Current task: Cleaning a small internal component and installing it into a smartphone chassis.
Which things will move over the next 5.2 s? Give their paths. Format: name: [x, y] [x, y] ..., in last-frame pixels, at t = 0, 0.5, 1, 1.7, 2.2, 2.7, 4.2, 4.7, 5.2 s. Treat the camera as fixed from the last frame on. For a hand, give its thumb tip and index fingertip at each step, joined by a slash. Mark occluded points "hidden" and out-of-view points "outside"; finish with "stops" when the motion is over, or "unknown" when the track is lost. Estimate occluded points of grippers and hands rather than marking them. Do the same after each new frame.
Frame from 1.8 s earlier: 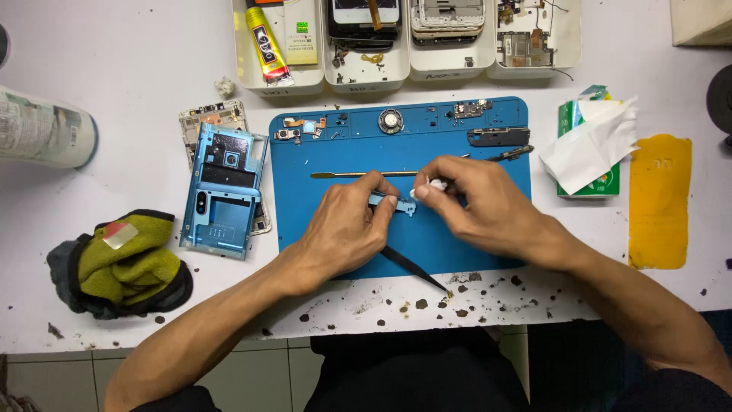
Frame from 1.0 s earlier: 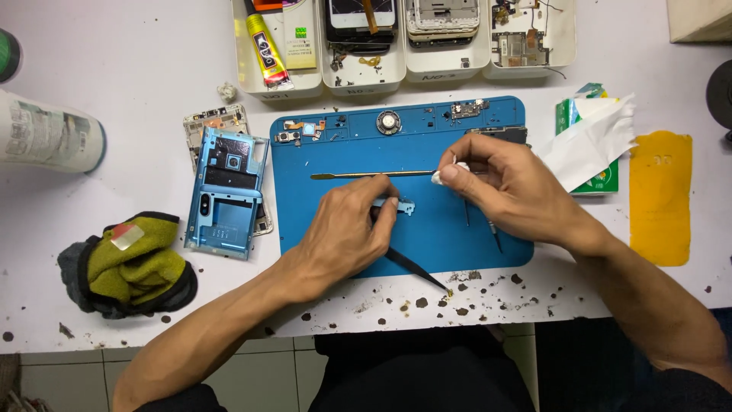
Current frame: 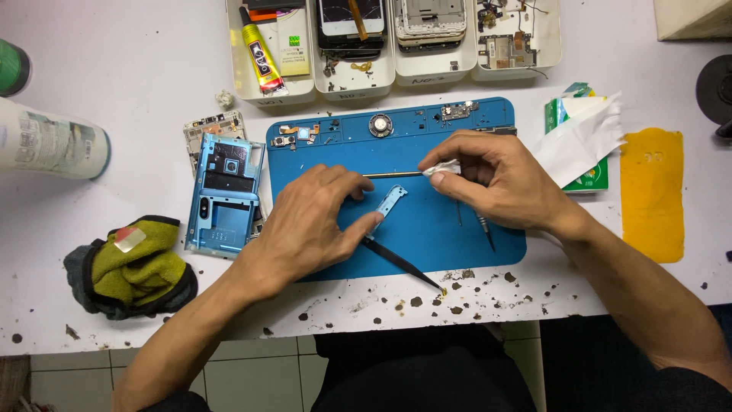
small white tissue wad: [441, 169] [427, 187] [414, 191] [397, 196] [396, 200] [400, 198] hidden hidden hidden
left hand: [374, 212]/[370, 189] [380, 210]/[380, 207] [380, 205]/[382, 209] [378, 204]/[381, 206] [379, 203]/[382, 206] [380, 205]/[381, 208] [373, 198]/[372, 211] stops
right hand: [435, 179]/[423, 166] [422, 189]/[412, 177] [413, 195]/[402, 203] [409, 195]/[407, 198] [406, 199]/[403, 199] [409, 198]/[405, 198] [415, 196]/[409, 201] [415, 198]/[408, 204] [420, 201]/[408, 205]

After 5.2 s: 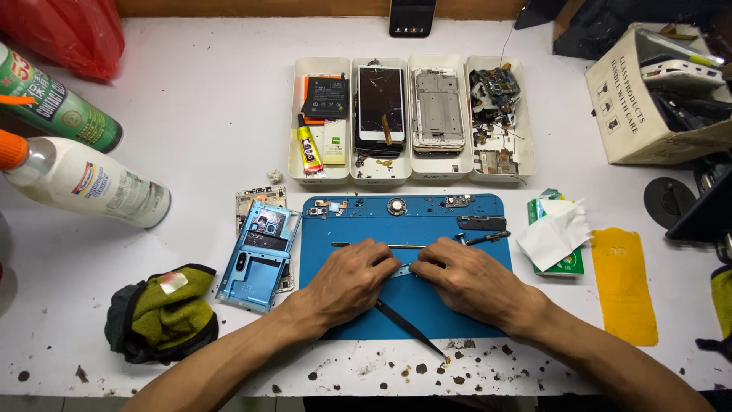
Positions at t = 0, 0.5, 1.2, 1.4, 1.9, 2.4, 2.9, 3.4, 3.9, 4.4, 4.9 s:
right hand: [429, 270]/[418, 273] [423, 269]/[414, 272] [423, 269]/[413, 271] [421, 268]/[410, 270] [426, 266]/[415, 270] [418, 268]/[407, 270] [429, 252]/[420, 248] [419, 266]/[415, 271] [418, 268]/[417, 273] [410, 271]/[410, 272] [419, 271]/[413, 275]

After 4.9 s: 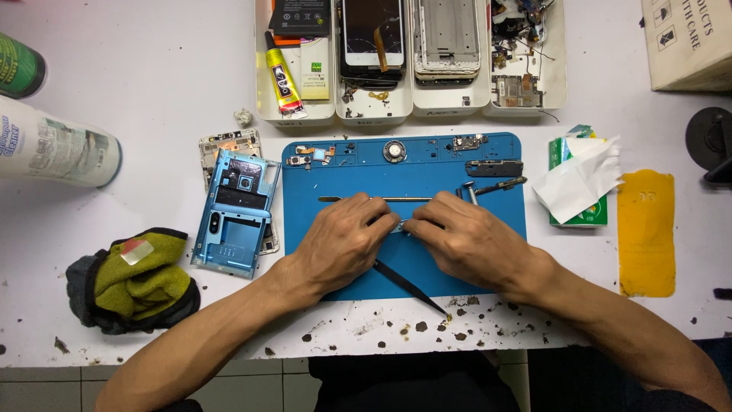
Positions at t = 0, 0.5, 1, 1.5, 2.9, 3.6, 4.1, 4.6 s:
small white tissue wad: hidden hidden hidden hidden [452, 195] [445, 214] [441, 226] [420, 223]
right hand: [421, 227]/[414, 231] [425, 223]/[417, 229] [423, 223]/[413, 229] [429, 227]/[416, 228] [445, 204]/[436, 187] [432, 222]/[421, 220] [432, 228]/[419, 220] [429, 227]/[422, 222]

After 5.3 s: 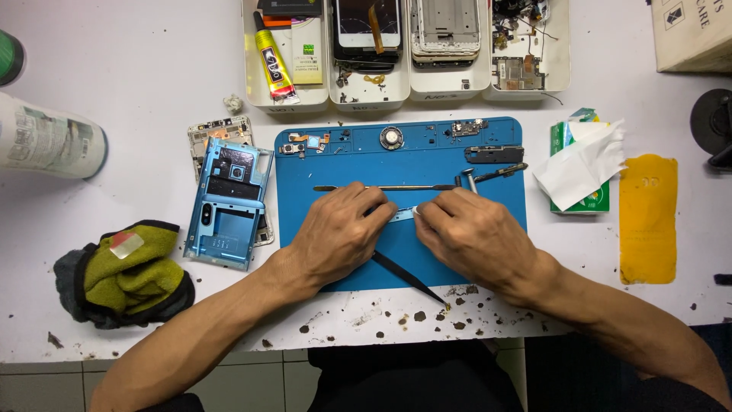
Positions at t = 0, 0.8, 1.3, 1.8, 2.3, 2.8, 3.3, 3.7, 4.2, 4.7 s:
small white tissue wad: [415, 211] hidden hidden [428, 207] hidden hidden hidden [426, 194] hidden hidden
right hand: [420, 218]/[424, 217] [423, 212]/[414, 218] [423, 220]/[425, 220] [432, 198]/[429, 195] [422, 218]/[415, 220] [425, 213]/[417, 219] [416, 216]/[404, 217] [434, 197]/[425, 192] [418, 213]/[411, 214] [427, 213]/[421, 216]

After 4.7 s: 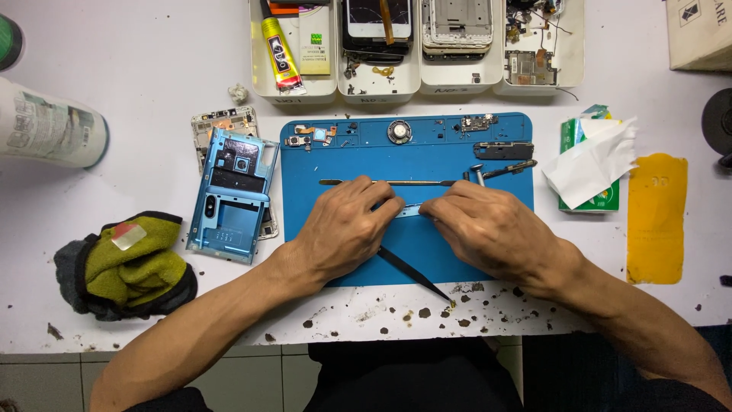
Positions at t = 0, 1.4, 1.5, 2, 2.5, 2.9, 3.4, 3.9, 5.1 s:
small white tissue wad: hidden hidden [426, 208] [428, 209] [430, 210] [429, 209] [428, 210] [427, 210] [474, 172]
right hand: [435, 209]/[429, 212] [427, 207]/[423, 209] [435, 205]/[432, 207] [424, 208]/[422, 207] [434, 209]/[431, 207] [433, 210]/[430, 208] [423, 208]/[421, 211] [428, 208]/[425, 211] [477, 162]/[468, 143]

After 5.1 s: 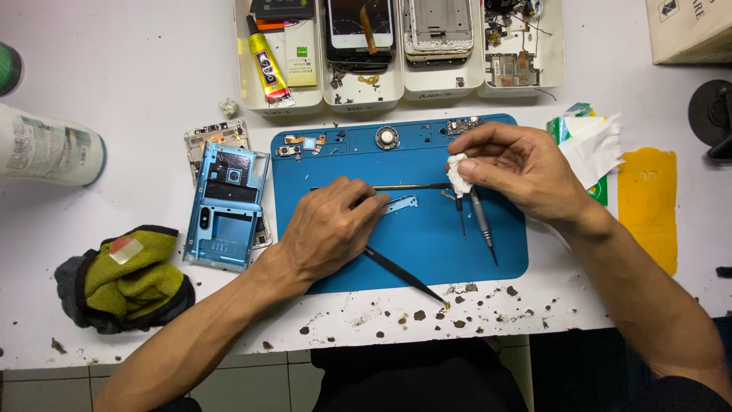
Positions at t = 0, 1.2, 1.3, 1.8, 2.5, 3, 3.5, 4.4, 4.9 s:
small white tissue wad: [459, 174] [492, 133] [492, 133] [462, 163] [426, 202] [399, 191] [398, 190] [402, 190] hidden
left hand: [377, 204]/[383, 205] [344, 226]/[358, 230] [348, 244]/[364, 250] [370, 230]/[372, 231] [383, 220]/[382, 216] [381, 219]/[377, 229] stops
right hand: [461, 164]/[453, 146] [488, 130]/[475, 157] [491, 126]/[480, 163] [468, 153]/[445, 164] [427, 204]/[420, 189] [412, 200]/[394, 201] [409, 191]/[395, 197] [411, 194]/[400, 194] [405, 189]/[394, 193]

